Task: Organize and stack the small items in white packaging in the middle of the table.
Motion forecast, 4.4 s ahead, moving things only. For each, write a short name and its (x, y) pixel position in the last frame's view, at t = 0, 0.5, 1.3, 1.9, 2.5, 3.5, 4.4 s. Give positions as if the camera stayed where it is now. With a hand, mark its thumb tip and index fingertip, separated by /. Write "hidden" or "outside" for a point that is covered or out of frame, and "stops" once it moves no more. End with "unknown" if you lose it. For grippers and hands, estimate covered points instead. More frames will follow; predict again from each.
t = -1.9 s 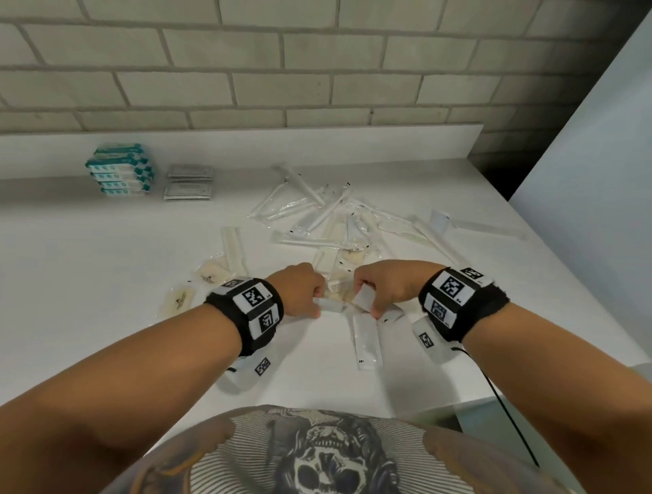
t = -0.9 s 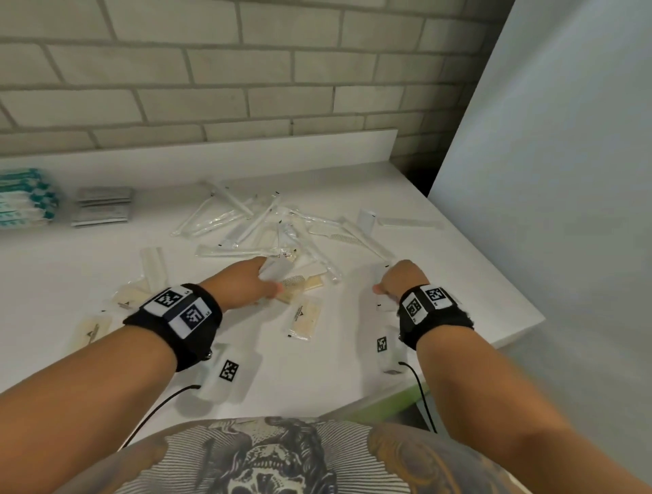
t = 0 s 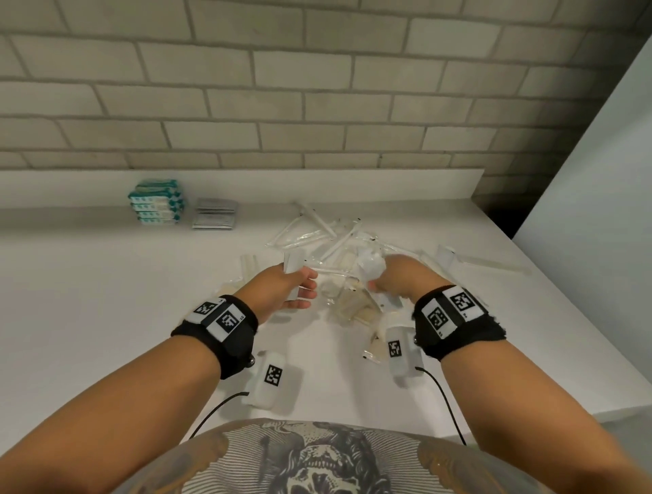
stack of small white sachets: (294, 265) (260, 245) (225, 229) (230, 244) (237, 241) (228, 237) (226, 230)
left hand: (311, 268)/(317, 275) (275, 255)/(280, 241) (228, 230)/(233, 220) (212, 221)/(244, 234) (239, 246)/(248, 238) (234, 246)/(240, 235) (224, 238)/(236, 228)
right hand: (369, 282)/(381, 272) (261, 247)/(280, 240) (245, 232)/(245, 209) (239, 244)/(247, 223) (239, 235)/(251, 242) (233, 236)/(229, 232) (226, 222)/(222, 225)

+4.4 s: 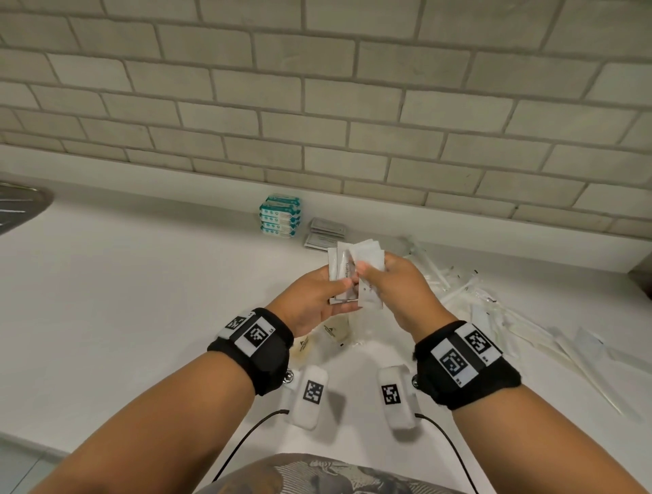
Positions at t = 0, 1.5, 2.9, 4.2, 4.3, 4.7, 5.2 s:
stack of small white sachets: (356, 269) (345, 297) (365, 249) (374, 229) stops
left hand: (353, 277)/(365, 268) (346, 261)/(360, 260) (369, 246)/(361, 224) (357, 228)/(361, 220) stops
right hand: (357, 261)/(352, 262) (328, 287)/(363, 235) (367, 255)/(369, 258) (377, 231)/(380, 225) (377, 231)/(380, 226) stops

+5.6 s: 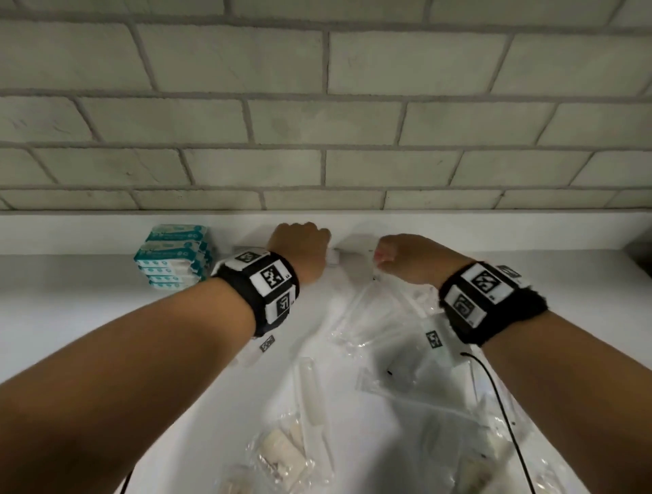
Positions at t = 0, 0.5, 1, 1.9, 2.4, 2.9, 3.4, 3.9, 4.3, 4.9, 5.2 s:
stack of small white sachets: hidden hidden hidden hidden hidden (507, 476) (392, 396) (428, 448) (434, 435) (321, 458) (282, 452)
left hand: (323, 252)/(320, 240) (326, 369)/(332, 376) (405, 376)/(384, 346) (406, 390)/(379, 351) (429, 387)/(390, 345) outside/(531, 456) (419, 433)/(381, 368) (447, 408)/(454, 409) (443, 435)/(443, 407) (353, 477)/(351, 430) (279, 443)/(305, 426)
right hand: (381, 261)/(378, 259) (451, 419)/(422, 377) (562, 405)/(531, 392) (487, 385)/(488, 358) (506, 380)/(502, 358) (560, 389)/(556, 372) (559, 412)/(533, 363) (548, 365)/(553, 330) (456, 438)/(477, 433) (360, 487)/(368, 433) (351, 444)/(321, 446)

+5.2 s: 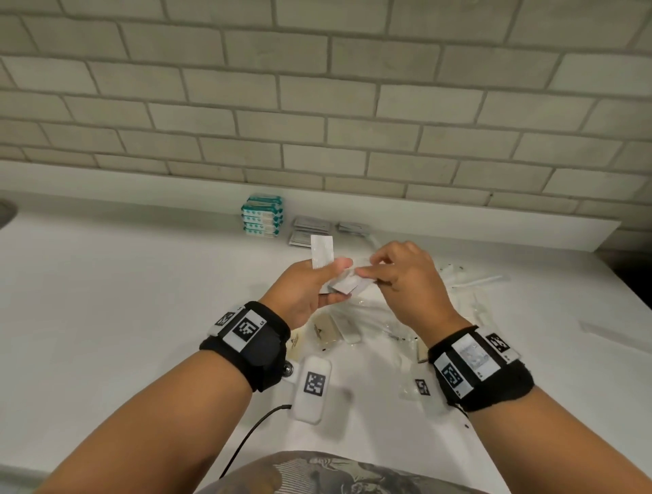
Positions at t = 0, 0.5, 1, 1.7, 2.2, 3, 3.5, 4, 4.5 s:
stack of small white sachets: (338, 271) (336, 272) (358, 263) (329, 272) (334, 278) (341, 254) (436, 232) (382, 243) (355, 242)
pile of long clear-wrapped toiletries: (382, 320) (382, 320) (382, 320) (382, 320) (382, 320) (382, 320) (418, 286) (443, 294) (443, 294)
left hand: (340, 258)/(350, 263) (346, 266)/(350, 269) (333, 273)/(330, 275) (344, 251)/(354, 259) (349, 269)/(360, 267) (347, 236)/(361, 250) (415, 271)/(407, 258) (398, 265)/(381, 275) (353, 250)/(346, 240)
right hand: (372, 277)/(358, 270) (350, 297)/(359, 288) (365, 278)/(370, 261) (321, 285)/(335, 237) (322, 304)/(319, 224) (336, 275)/(344, 271) (430, 248)/(434, 245) (391, 254)/(389, 244) (364, 249)/(361, 241)

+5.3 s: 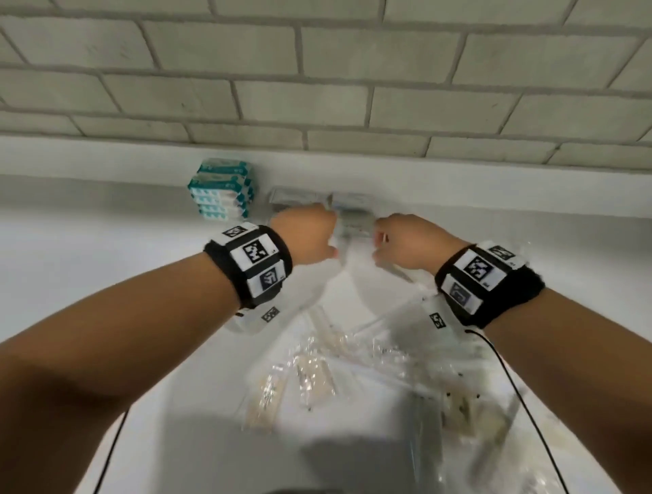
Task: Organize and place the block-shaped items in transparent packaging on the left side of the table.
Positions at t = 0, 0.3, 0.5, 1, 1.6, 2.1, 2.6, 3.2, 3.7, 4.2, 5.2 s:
cream soap bars in clear wrap: (265, 399) (265, 399) (277, 365) (295, 348) (349, 350) (347, 354) (319, 317) (260, 322) (202, 328) (164, 321) (163, 343)
cream soap bar in clear wrap: hidden hidden hidden hidden (497, 438) (466, 428) (418, 413) (317, 410) (187, 432) (234, 381) (226, 471)
left hand: (339, 250)/(326, 235) (296, 388)/(283, 356) (295, 421)/(259, 385) (287, 399)/(267, 375) (340, 386)/(336, 362) (356, 425)/(332, 370) (371, 369)/(380, 343) (290, 388)/(281, 372) (202, 376)/(212, 358) (147, 378)/(156, 347) (86, 343)/(150, 359)
right hand: (375, 256)/(374, 248) (365, 367)/(358, 361) (330, 347)/(355, 353) (335, 397)/(338, 375) (498, 425)/(515, 427) (460, 426)/(469, 390) (410, 386)/(417, 376) (329, 406)/(329, 359) (248, 394)/(224, 403) (254, 348)/(251, 362) (170, 354)/(169, 367)

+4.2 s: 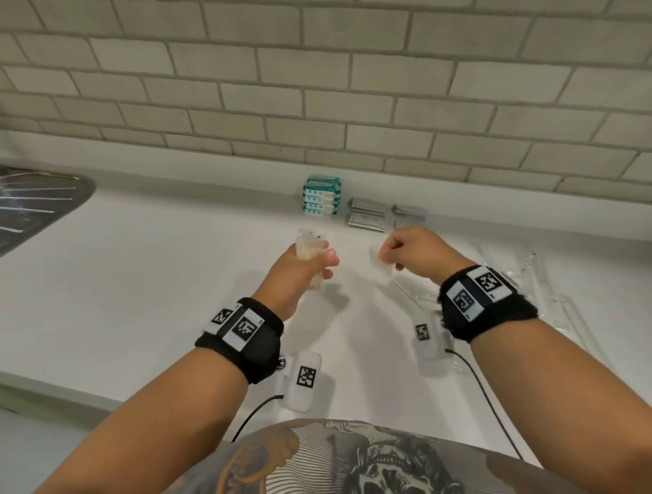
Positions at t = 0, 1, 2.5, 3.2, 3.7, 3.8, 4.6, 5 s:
cream soap bars in clear wrap: (311, 251) (300, 267) (305, 266) (292, 267) (306, 271) (314, 269) (358, 258) (363, 300)
cream soap bar in clear wrap: (381, 257) (353, 335) stops
cream soap bar in clear wrap: hidden (330, 238) hidden (354, 288) (355, 330) stops
left hand: (335, 251)/(329, 245) (300, 234)/(321, 255) (328, 268)/(332, 262) (313, 266)/(305, 261) (317, 264)/(315, 262) (318, 262)/(322, 257) (330, 276)/(332, 272) (321, 301)/(323, 307)
right hand: (380, 255)/(381, 259) (340, 247)/(345, 248) (312, 247)/(323, 260) (353, 265)/(354, 268) (319, 271)/(322, 271) (320, 267)/(325, 266) (361, 246)/(359, 253) (356, 280)/(357, 285)

